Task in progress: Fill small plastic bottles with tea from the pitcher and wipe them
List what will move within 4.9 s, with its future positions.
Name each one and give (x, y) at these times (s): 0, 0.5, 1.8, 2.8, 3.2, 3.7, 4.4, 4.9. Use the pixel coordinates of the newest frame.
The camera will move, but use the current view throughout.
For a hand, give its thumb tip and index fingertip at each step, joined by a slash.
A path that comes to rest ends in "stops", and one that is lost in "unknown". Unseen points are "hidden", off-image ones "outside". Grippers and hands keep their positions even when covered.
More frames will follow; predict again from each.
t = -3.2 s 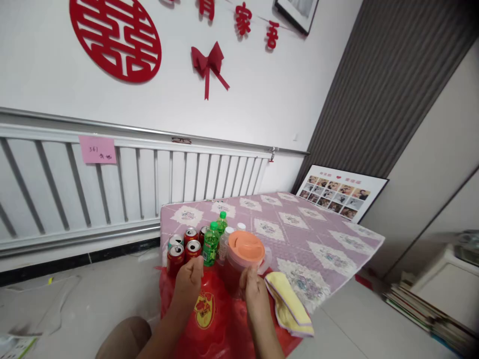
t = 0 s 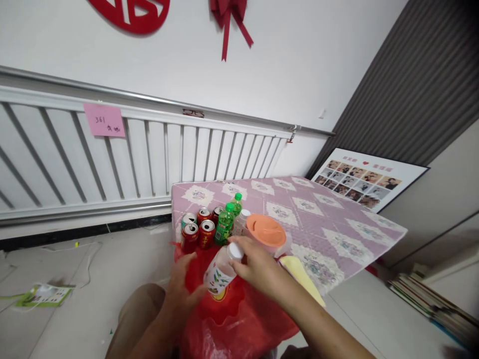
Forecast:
white bottle cap: (236, 250) (222, 257) (223, 258) (222, 257) (222, 255) (257, 277) (266, 298) (266, 302)
left hand: (198, 281)/(192, 256) (227, 278)/(224, 257) (226, 278)/(224, 257) (228, 279)/(224, 257) (228, 277)/(223, 257) (227, 277)/(223, 256) (227, 277)/(222, 258) (224, 286)/(220, 259)
right hand: (235, 260)/(226, 241) (216, 263)/(222, 251) (216, 269)/(218, 245) (221, 268)/(214, 246) (220, 261)/(216, 248) (255, 283)/(248, 265) (263, 305)/(260, 286) (264, 311)/(260, 287)

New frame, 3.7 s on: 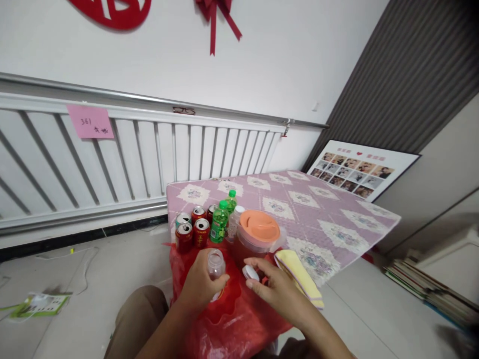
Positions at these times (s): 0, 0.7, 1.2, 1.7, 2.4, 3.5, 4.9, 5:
small clear plastic bottle: (216, 271) (216, 274) (215, 278) (217, 260) (218, 260) (218, 257) stops
white bottle cap: (251, 273) (263, 293) stops
tea pitcher with orange lid: (255, 239) (255, 239) (255, 239) (255, 239) (255, 239) (263, 234) (253, 251) (252, 251)
left hand: (222, 275)/(217, 254) (222, 275)/(217, 256) (219, 284)/(215, 257) (221, 262)/(215, 243) (221, 265)/(216, 242) stops
right hand: (249, 280)/(242, 262) (260, 300)/(258, 281) (262, 306)/(258, 282) (262, 304)/(258, 281) (292, 239)/(291, 236) (287, 223)/(284, 234) (276, 226)/(284, 243) (274, 226)/(284, 243)

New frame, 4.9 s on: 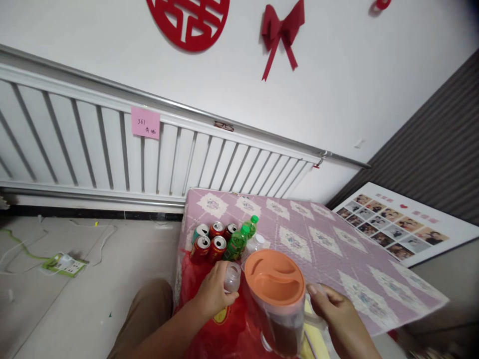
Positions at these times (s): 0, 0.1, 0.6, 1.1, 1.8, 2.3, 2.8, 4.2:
right hand: (304, 282)/(309, 303) (302, 281)/(309, 303) (296, 276)/(308, 300) (292, 277)/(306, 297) (297, 279)/(305, 296) (299, 276)/(307, 294) (302, 275)/(313, 297) (303, 273)/(318, 297)

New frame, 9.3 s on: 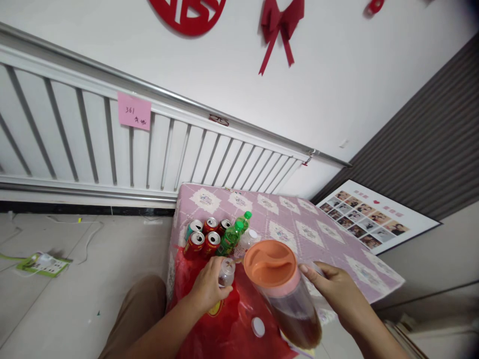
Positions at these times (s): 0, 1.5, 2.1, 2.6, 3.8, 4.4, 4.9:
tea pitcher with orange lid: (281, 292) (282, 294) (280, 293) (278, 293) (276, 293) (268, 292) (264, 288)
right hand: (295, 264)/(309, 283) (296, 261)/(311, 282) (292, 263)/(310, 282) (289, 264)/(303, 282) (284, 264)/(304, 284) (282, 268)/(300, 287) (284, 269)/(292, 288)

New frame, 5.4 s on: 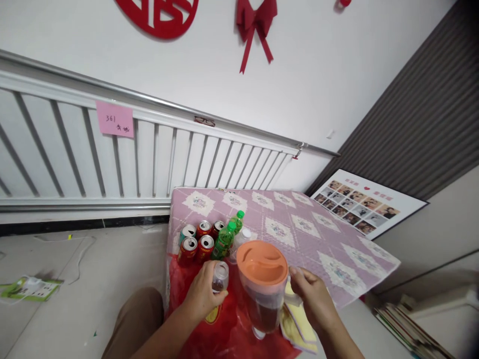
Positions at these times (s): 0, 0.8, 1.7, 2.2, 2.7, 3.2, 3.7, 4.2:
white bottle cap: (258, 332) (258, 332) (258, 332) (256, 326) (250, 295) (226, 265) (221, 268) (222, 268)
tea pitcher with orange lid: (263, 284) hidden (269, 270) stops

